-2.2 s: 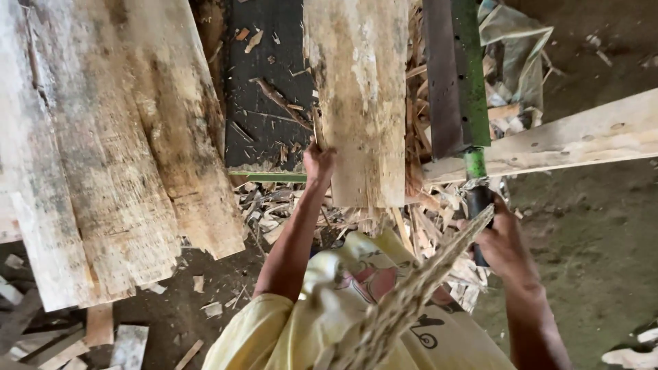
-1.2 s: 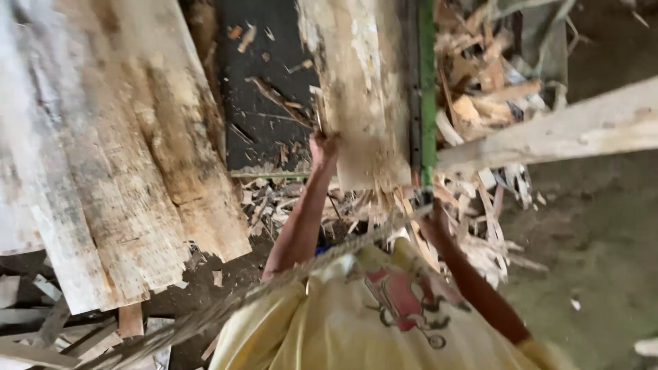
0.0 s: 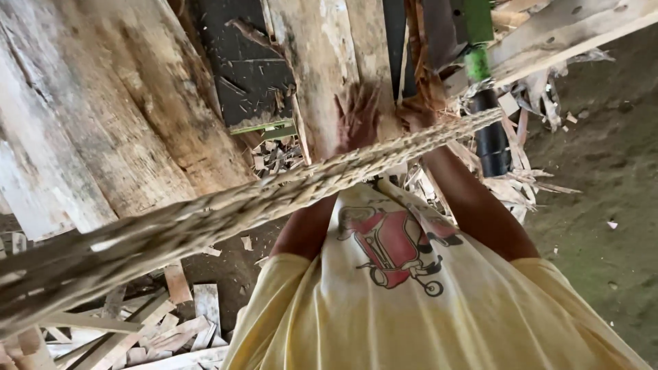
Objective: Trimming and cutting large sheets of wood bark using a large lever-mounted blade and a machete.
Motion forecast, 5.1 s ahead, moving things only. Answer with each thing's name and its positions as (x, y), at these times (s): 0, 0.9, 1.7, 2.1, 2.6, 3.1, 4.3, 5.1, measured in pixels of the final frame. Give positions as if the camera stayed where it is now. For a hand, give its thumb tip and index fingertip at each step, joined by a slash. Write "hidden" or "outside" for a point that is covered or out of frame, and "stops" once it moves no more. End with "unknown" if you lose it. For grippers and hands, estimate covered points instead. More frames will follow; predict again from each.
long pale wood veneer sheets: (334, 77) (338, 91) (329, 61) (324, 46) (328, 24) (305, 11) (323, 50) (344, 41)
left hand: (349, 116)/(328, 88) (385, 116)/(375, 82) (348, 136)/(335, 113) (306, 163)/(307, 157) (336, 154)/(327, 138) (311, 125)/(336, 114) (294, 106)/(302, 101) (279, 77)/(296, 51)
right hand: (399, 107)/(403, 110) (425, 131)/(421, 125) (414, 159)/(413, 152) (385, 155)/(386, 145) (357, 105)/(373, 73) (319, 125)/(320, 106) (414, 151)/(416, 148) (405, 181)/(400, 177)

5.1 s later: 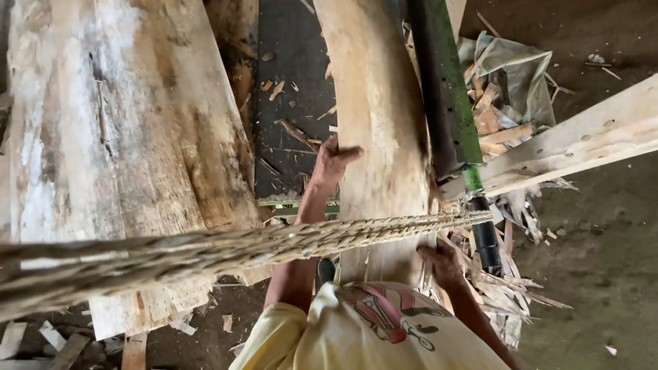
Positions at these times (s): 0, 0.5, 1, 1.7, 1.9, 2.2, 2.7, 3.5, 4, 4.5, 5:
long pale wood veneer sheets: (382, 134) (368, 134) (373, 133) (371, 129) (370, 132) (374, 128) (372, 127) (366, 143) (361, 150) (365, 128) (345, 134)
green lever blade with black handle: (454, 118) (454, 118) (454, 118) (444, 118) (443, 120) (437, 123) (455, 117) (446, 139) (474, 122) stops
left hand: (334, 153)/(347, 136) (328, 195)/(337, 195) (352, 200)/(335, 175) (346, 163)/(334, 140) (348, 162)/(333, 131) (345, 163)/(333, 132) (348, 151)/(333, 122) (347, 155)/(335, 136) (332, 176)/(327, 162) (338, 169)/(331, 157) (295, 179)/(294, 177)
right hand: (423, 251)/(419, 247) (423, 251)/(421, 245) (445, 245)/(445, 220) (461, 227)/(461, 215) (466, 224)/(463, 211) (453, 230)/(460, 205) (470, 219)/(472, 195) (457, 230)/(459, 216) (433, 226)/(435, 205) (411, 215)/(408, 206) (374, 232)/(375, 226)

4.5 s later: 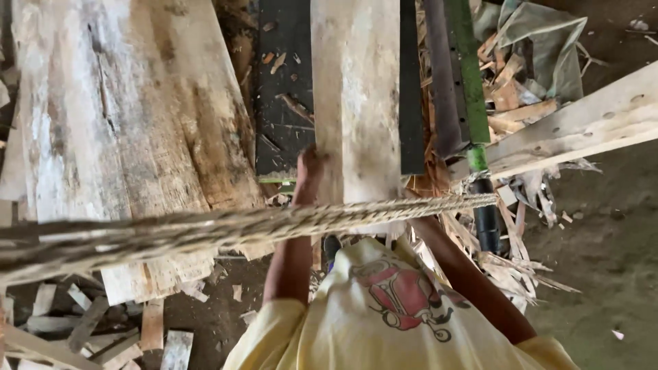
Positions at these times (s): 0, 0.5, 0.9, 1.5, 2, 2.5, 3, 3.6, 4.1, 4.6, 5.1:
long pale wood veneer sheets: (357, 111) (336, 119) (306, 148) (288, 164) (199, 229) (149, 122) (188, 128) (204, 86) (220, 85) (213, 90) (213, 89)
green lever blade with black handle: (463, 108) (463, 108) (463, 108) (463, 108) (463, 108) (463, 108) (411, 93) (414, 95) (411, 109) (431, 91) (404, 97)
left hand: (328, 153)/(322, 140) (284, 163)/(283, 160) (254, 215)/(255, 223) (307, 212)/(311, 203) (191, 288)/(189, 275) (21, 219)/(30, 201) (131, 174)/(138, 169) (174, 135)/(169, 133) (171, 117)/(161, 116) (167, 109)/(161, 107) (168, 108)/(170, 105)
right hand: (402, 201)/(399, 192) (363, 217)/(365, 211) (360, 229)/(357, 224) (364, 201)/(361, 195) (364, 167)/(356, 163) (410, 182)/(401, 178) (484, 171)/(462, 159) (429, 179)/(433, 170) (428, 185)/(434, 172) (452, 158)/(454, 147) (416, 177)/(428, 167)

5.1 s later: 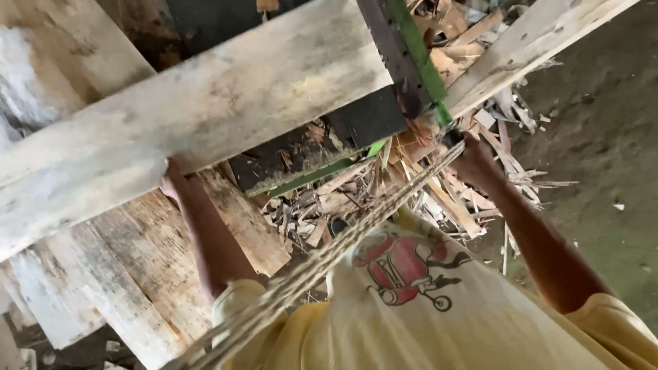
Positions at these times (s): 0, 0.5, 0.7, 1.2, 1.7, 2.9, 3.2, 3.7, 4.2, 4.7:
long pale wood veneer sheets: (200, 115) (202, 119) (202, 121) (199, 117) (195, 125) (236, 103) (236, 103) (198, 118) (222, 161) (246, 221)
green lever blade with black handle: (416, 70) (438, 67) (415, 77) (430, 77) (420, 83) (417, 81) (436, 85) (432, 76) (455, 75) (455, 75)
left hand: (158, 148)/(159, 144) (169, 156)/(175, 152) (186, 149)/(194, 147) (196, 143)/(206, 146) (196, 149)/(206, 149) (409, 142)/(408, 140) (369, 155)/(377, 151) (280, 120)/(278, 124) (283, 196)/(270, 200) (277, 228)/(271, 229)
right hand: (443, 151)/(451, 136) (468, 146)/(466, 106) (436, 155)/(438, 139) (452, 160)/(449, 127) (443, 168)/(449, 142) (443, 178)/(445, 154) (449, 176)/(449, 151) (457, 161)/(450, 138) (415, 161)/(422, 145) (387, 182)/(386, 162)

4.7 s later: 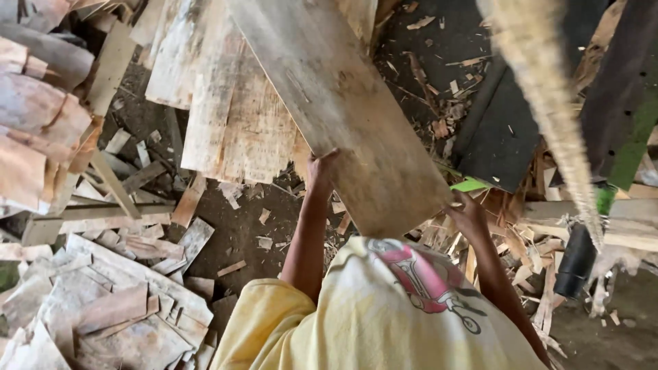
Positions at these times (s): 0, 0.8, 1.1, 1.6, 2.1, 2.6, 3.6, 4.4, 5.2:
long pale wood veneer sheets: (339, 113) (416, 93) (466, 97) (478, 88) (502, 82) (495, 100) (483, 66) (498, 79) (453, 83)
left hand: (339, 154)/(332, 153) (360, 95)/(377, 93) (389, 96)/(407, 101) (400, 98)/(411, 104) (433, 112)/(435, 112) (422, 140)/(418, 136) (431, 156)/(440, 138) (407, 169)/(407, 163) (361, 148)/(381, 130)
right hand: (443, 205)/(455, 193) (456, 216)/(460, 206) (471, 212)/(475, 212) (461, 223)/(467, 223) (549, 236)/(541, 223) (490, 232)/(494, 227) (449, 214)/(481, 187) (408, 210)/(422, 193) (414, 240)/(415, 228)

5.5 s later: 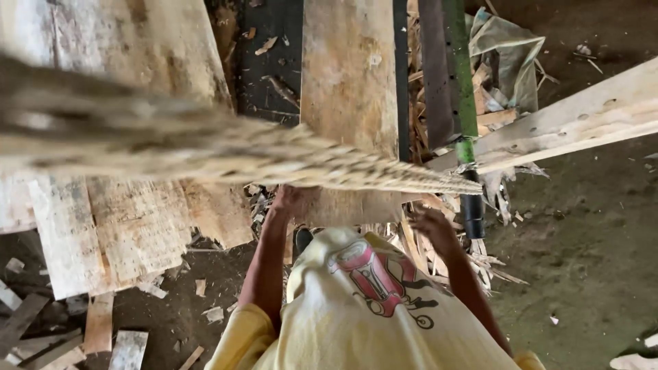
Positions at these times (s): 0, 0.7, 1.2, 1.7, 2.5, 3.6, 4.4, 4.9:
long pale wood veneer sheets: (350, 111) (363, 109) (363, 88) (370, 92) (358, 96) (358, 103) (350, 93) (229, 145)
green lever blade with black handle: (455, 103) (452, 99) (447, 96) (436, 101) (424, 107) (495, 98) stops
left hand: (289, 184)/(306, 171) (325, 184)/(329, 168) (327, 147)/(327, 138) (318, 129)/(334, 136) (333, 136)/(324, 120) (314, 206)/(329, 196) (333, 177)/(318, 161) (265, 243)/(250, 223)
right hand: (420, 217)/(415, 208) (449, 207)/(459, 173) (447, 203)/(457, 171) (432, 204)/(446, 180) (424, 208)/(433, 189) (431, 215)/(427, 209) (425, 228)/(415, 216) (335, 226)/(321, 214)

